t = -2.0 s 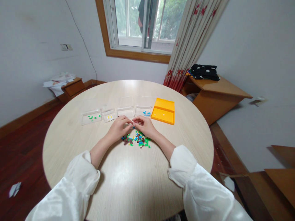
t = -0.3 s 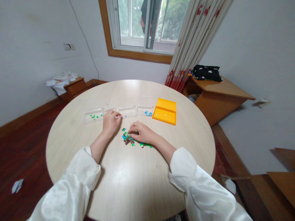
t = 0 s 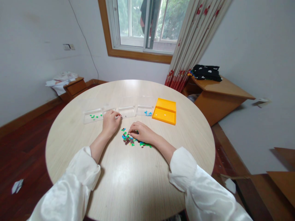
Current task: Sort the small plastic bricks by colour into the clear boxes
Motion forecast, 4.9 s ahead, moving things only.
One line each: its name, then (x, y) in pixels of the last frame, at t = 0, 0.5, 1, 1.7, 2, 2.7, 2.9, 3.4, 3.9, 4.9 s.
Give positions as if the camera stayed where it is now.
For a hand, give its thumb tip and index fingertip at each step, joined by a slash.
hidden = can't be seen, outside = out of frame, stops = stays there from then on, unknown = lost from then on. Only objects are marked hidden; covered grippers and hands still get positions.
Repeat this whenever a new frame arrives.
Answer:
small brown brick: hidden (130, 131) (129, 131) (133, 125) (133, 123) (133, 122) (131, 120) (120, 112) (121, 113) hidden
left hand: (120, 116)/(120, 117) (120, 115)/(120, 117) (120, 115)/(121, 117) (124, 117)/(124, 120) (133, 123)/(132, 125) (132, 123)/(133, 125) (129, 121)/(131, 122) (119, 114)/(119, 114) stops
right hand: (130, 134)/(128, 135) (131, 131)/(130, 133) (131, 133)/(129, 133) (134, 126)/(132, 127) (135, 125)/(133, 125) (134, 125)/(133, 124) (135, 124)/(133, 122) (130, 134)/(122, 136) (128, 136)/(123, 138) (129, 134)/(125, 136)

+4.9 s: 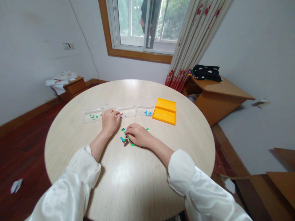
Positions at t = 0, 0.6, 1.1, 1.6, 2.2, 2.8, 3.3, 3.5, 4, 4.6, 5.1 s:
small brown brick: (125, 133) (133, 123) (133, 122) (124, 115) (122, 114) hidden hidden hidden hidden hidden hidden
long brown brick: hidden hidden hidden hidden (138, 135) (137, 131) (138, 129) (138, 128) stops
left hand: (119, 114)/(120, 116) (128, 120)/(129, 120) (132, 123)/(133, 123) (123, 115)/(123, 116) (121, 116)/(121, 116) (121, 116)/(122, 117) (121, 117)/(123, 118) (122, 117)/(124, 117) (124, 117)/(125, 119) stops
right hand: (129, 134)/(125, 137) (134, 124)/(132, 123) (135, 123)/(132, 123) (139, 128)/(137, 129) (140, 136)/(138, 135) (138, 132)/(137, 132) (138, 130)/(137, 131) (137, 129)/(137, 130) (137, 125)/(139, 126) (141, 118)/(142, 118) (142, 118)/(142, 119)

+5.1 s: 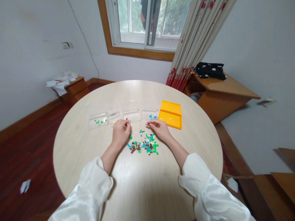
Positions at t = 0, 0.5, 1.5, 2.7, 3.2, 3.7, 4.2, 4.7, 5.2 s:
small brown brick: hidden hidden hidden hidden (145, 129) (143, 132) (128, 117) (127, 118) hidden
left hand: (129, 123)/(130, 125) (127, 124)/(128, 126) (129, 124)/(130, 126) (132, 127)/(134, 128) (139, 132)/(141, 129) (143, 133)/(143, 133) (128, 117)/(127, 118) stops
right hand: (147, 124)/(147, 123) (147, 125)/(146, 125) (147, 127)/(143, 127) (147, 128)/(144, 128) (145, 130)/(146, 129) (144, 132)/(145, 133) (148, 129)/(146, 129) (146, 132)/(142, 130) (144, 133)/(142, 132)

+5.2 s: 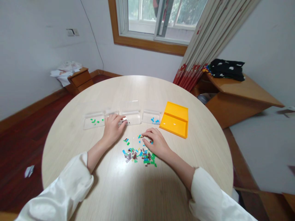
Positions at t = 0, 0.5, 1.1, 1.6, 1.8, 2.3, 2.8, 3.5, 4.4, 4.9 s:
long brown brick: (142, 137) (142, 138) (142, 137) (141, 137) (141, 136) (140, 134) (132, 125) (125, 120) hidden hidden
left hand: (125, 121)/(125, 118) (130, 126)/(131, 126) (141, 138)/(140, 139) (139, 137)/(140, 139) (139, 137)/(140, 138) (138, 135)/(139, 136) (130, 126)/(131, 127) (122, 121)/(124, 121) (133, 131)/(135, 131) (135, 137)/(132, 141)
right hand: (143, 139)/(140, 137) (144, 138)/(143, 140) (142, 138)/(141, 140) (141, 139)/(139, 139) (142, 139)/(139, 137) (142, 139)/(138, 136) (142, 139)/(138, 136) (143, 139)/(138, 136) (152, 138)/(146, 142) (141, 144)/(138, 142)

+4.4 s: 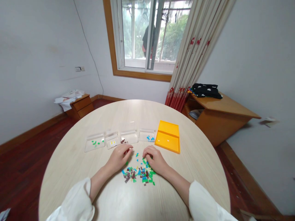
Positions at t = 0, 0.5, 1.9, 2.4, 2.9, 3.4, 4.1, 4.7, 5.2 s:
small blue brick: (137, 160) (138, 161) (143, 151) (144, 149) (143, 151) (151, 139) (148, 134) stops
left hand: (131, 149)/(133, 150) (133, 155)/(131, 160) (133, 158)/(134, 160) (133, 158)/(134, 160) (133, 158)/(134, 160) (133, 157)/(134, 160) (133, 158)/(134, 160) (133, 157)/(135, 158) (131, 156)/(135, 157)
right hand: (149, 156)/(144, 160) (139, 163)/(136, 160) (145, 151)/(142, 152) (147, 151)/(142, 151) (147, 152)/(141, 153) (152, 145)/(150, 132) (151, 147)/(148, 135) (142, 158)/(136, 155) (143, 155)/(137, 152)

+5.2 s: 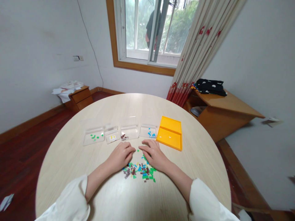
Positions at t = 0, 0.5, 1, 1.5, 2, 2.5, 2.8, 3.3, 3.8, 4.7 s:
small blue brick: (138, 150) (138, 149) (139, 148) (141, 147) (144, 144) (148, 137) hidden hidden hidden (140, 143)
right hand: (144, 151)/(138, 148) (144, 151)/(138, 147) (144, 152)/(137, 150) (145, 151)/(138, 150) (147, 147)/(141, 145) (152, 143)/(144, 138) (150, 144)/(149, 131) (141, 151)/(138, 140) (146, 150)/(139, 142) (149, 146)/(143, 140)

